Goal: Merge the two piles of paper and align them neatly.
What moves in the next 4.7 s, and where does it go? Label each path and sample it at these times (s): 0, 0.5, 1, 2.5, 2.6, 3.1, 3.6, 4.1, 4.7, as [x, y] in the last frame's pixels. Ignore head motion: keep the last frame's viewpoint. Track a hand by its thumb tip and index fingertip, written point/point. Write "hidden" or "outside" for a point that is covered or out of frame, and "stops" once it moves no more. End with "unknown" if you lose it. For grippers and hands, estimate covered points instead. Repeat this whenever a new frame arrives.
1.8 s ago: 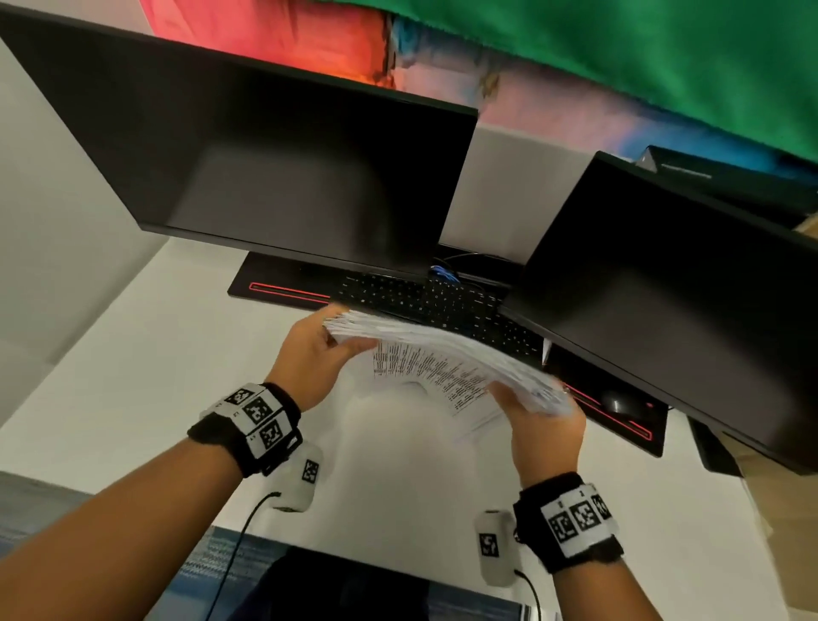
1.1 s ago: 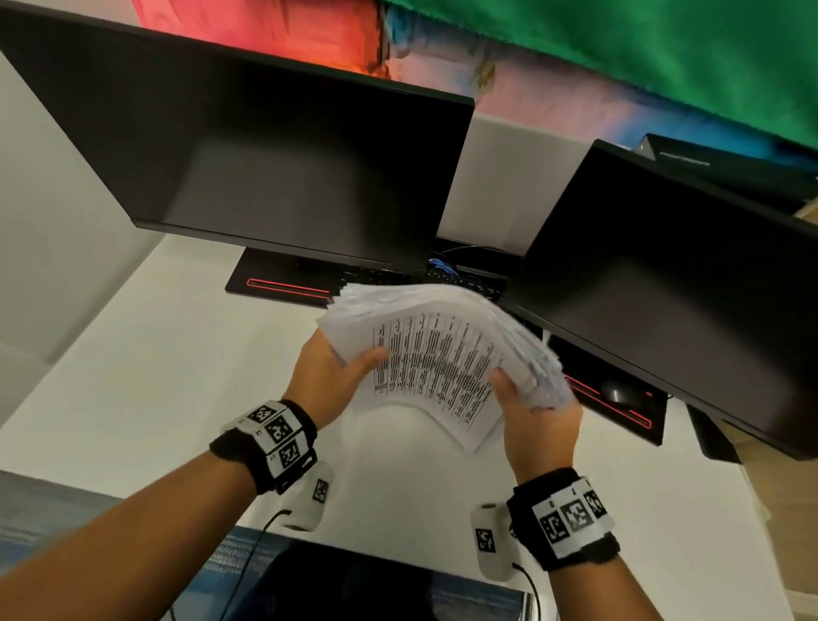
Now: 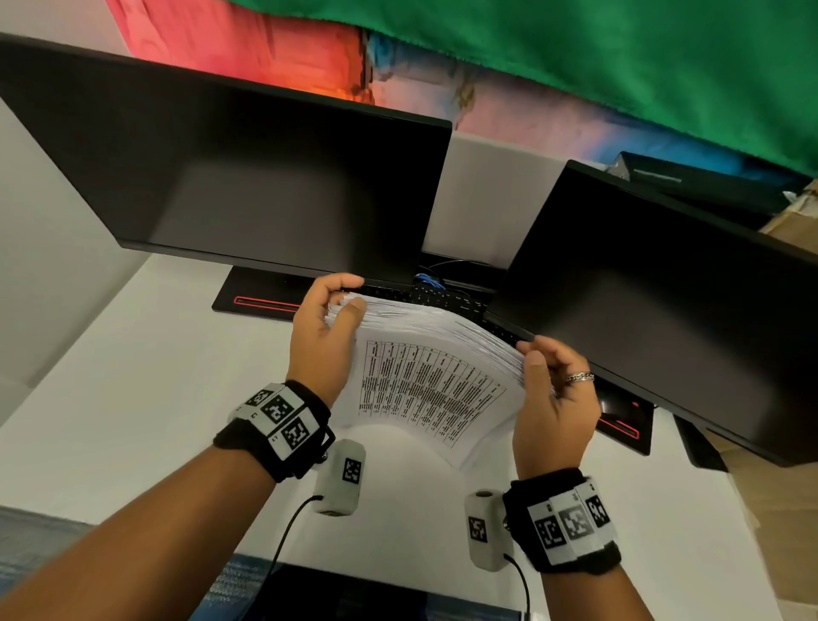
stack of printed paper: [429, 376] [428, 372] [428, 374] [384, 346] [395, 341] [418, 340] [422, 381] [425, 387] [424, 388]
left hand: [358, 299]/[362, 285] [379, 296]/[377, 284] [386, 294]/[390, 297] [403, 293]/[396, 263] [350, 286]/[311, 208] [335, 344]/[336, 323] [354, 382]/[348, 354] [342, 337]/[330, 325] [337, 321]/[337, 319]
right hand: [528, 356]/[534, 340] [490, 370]/[523, 338] [488, 372]/[521, 343] [422, 332]/[436, 313] [447, 335]/[458, 314] [477, 365]/[487, 340] [473, 403]/[491, 383] [510, 370]/[524, 353] [522, 358]/[533, 346]

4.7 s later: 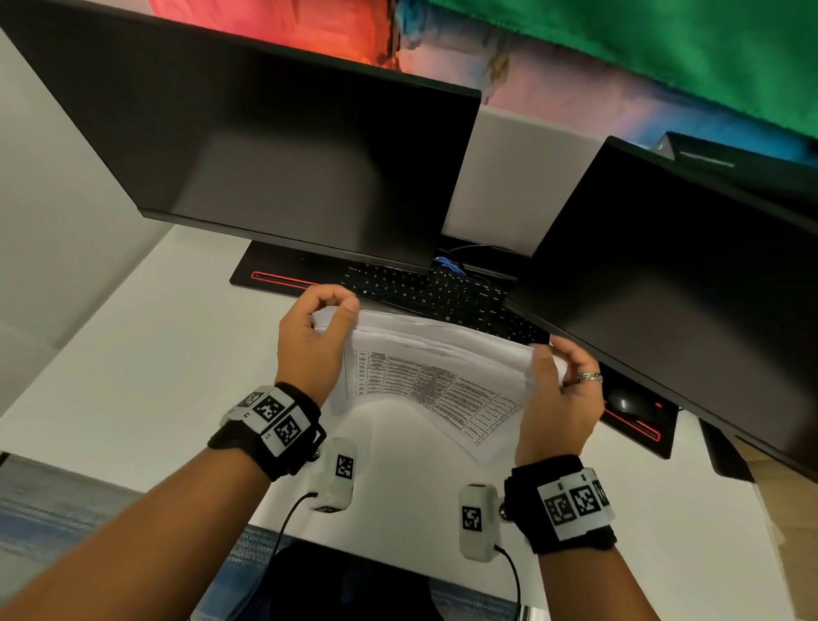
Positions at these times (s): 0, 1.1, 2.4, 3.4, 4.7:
left hand: [349, 300]/[350, 298] [355, 304]/[359, 304] [371, 344]/[387, 314] [340, 299]/[353, 291] [356, 315]/[352, 299]
right hand: [541, 350]/[554, 337] [513, 367]/[512, 360] [496, 383]/[502, 358] [548, 381]/[548, 353] [534, 372]/[557, 352]

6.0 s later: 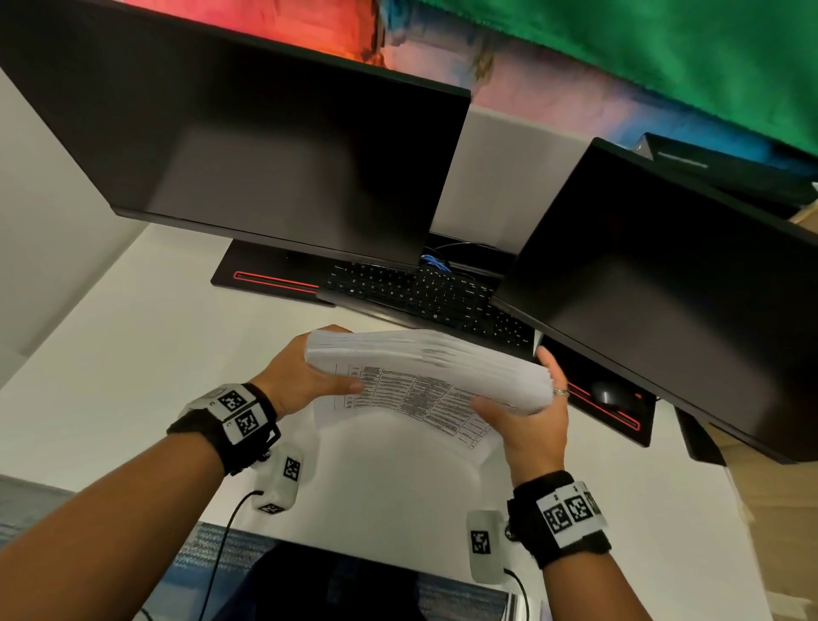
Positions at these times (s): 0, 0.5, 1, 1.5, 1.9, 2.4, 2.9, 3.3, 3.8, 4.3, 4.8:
stack of printed paper: [428, 380] [406, 356] [429, 330] [429, 360] [426, 352] [428, 361] [423, 359] [432, 354] [437, 351] [431, 349] [429, 370]
left hand: [358, 392]/[354, 346] [379, 316]/[374, 307] [361, 296]/[286, 222] [386, 354]/[378, 322] [377, 323]/[361, 289] [350, 283]/[359, 257] [349, 268]/[350, 245] [387, 352]/[369, 294] [393, 345]/[388, 309] [386, 344]/[391, 312] [383, 358]/[358, 315]
right hand: [475, 405]/[544, 348] [475, 381]/[494, 342] [470, 346]/[481, 322] [457, 380]/[481, 358] [477, 360]/[512, 341] [517, 345]/[520, 328] [523, 346]/[520, 326] [469, 365]/[530, 319] [454, 381]/[521, 336] [459, 365]/[488, 345] [455, 389]/[486, 362]

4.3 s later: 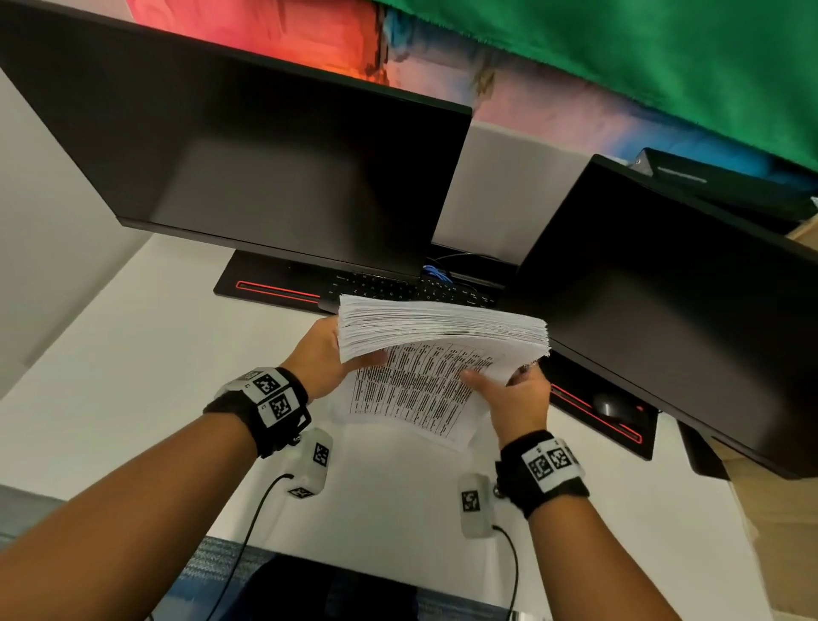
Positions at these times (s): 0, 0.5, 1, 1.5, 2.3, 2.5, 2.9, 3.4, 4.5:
stack of printed paper: [432, 361] [430, 382] [434, 360] [436, 379] [428, 358] [426, 364] [419, 377] [387, 429] [256, 382]
left hand: [387, 356]/[392, 324] [385, 370]/[359, 327] [394, 337]/[373, 281] [387, 388]/[394, 354] [374, 353]/[364, 337] [367, 355]/[358, 340] [357, 349]/[356, 342] [329, 406]/[333, 391] [202, 347]/[192, 330]
right hand: [461, 377]/[489, 357] [456, 401]/[487, 375] [461, 390]/[480, 368] [454, 396]/[476, 375] [446, 390]/[468, 377] [445, 394]/[463, 380] [451, 389]/[470, 380] [448, 422]/[455, 410] [323, 374]/[332, 375]

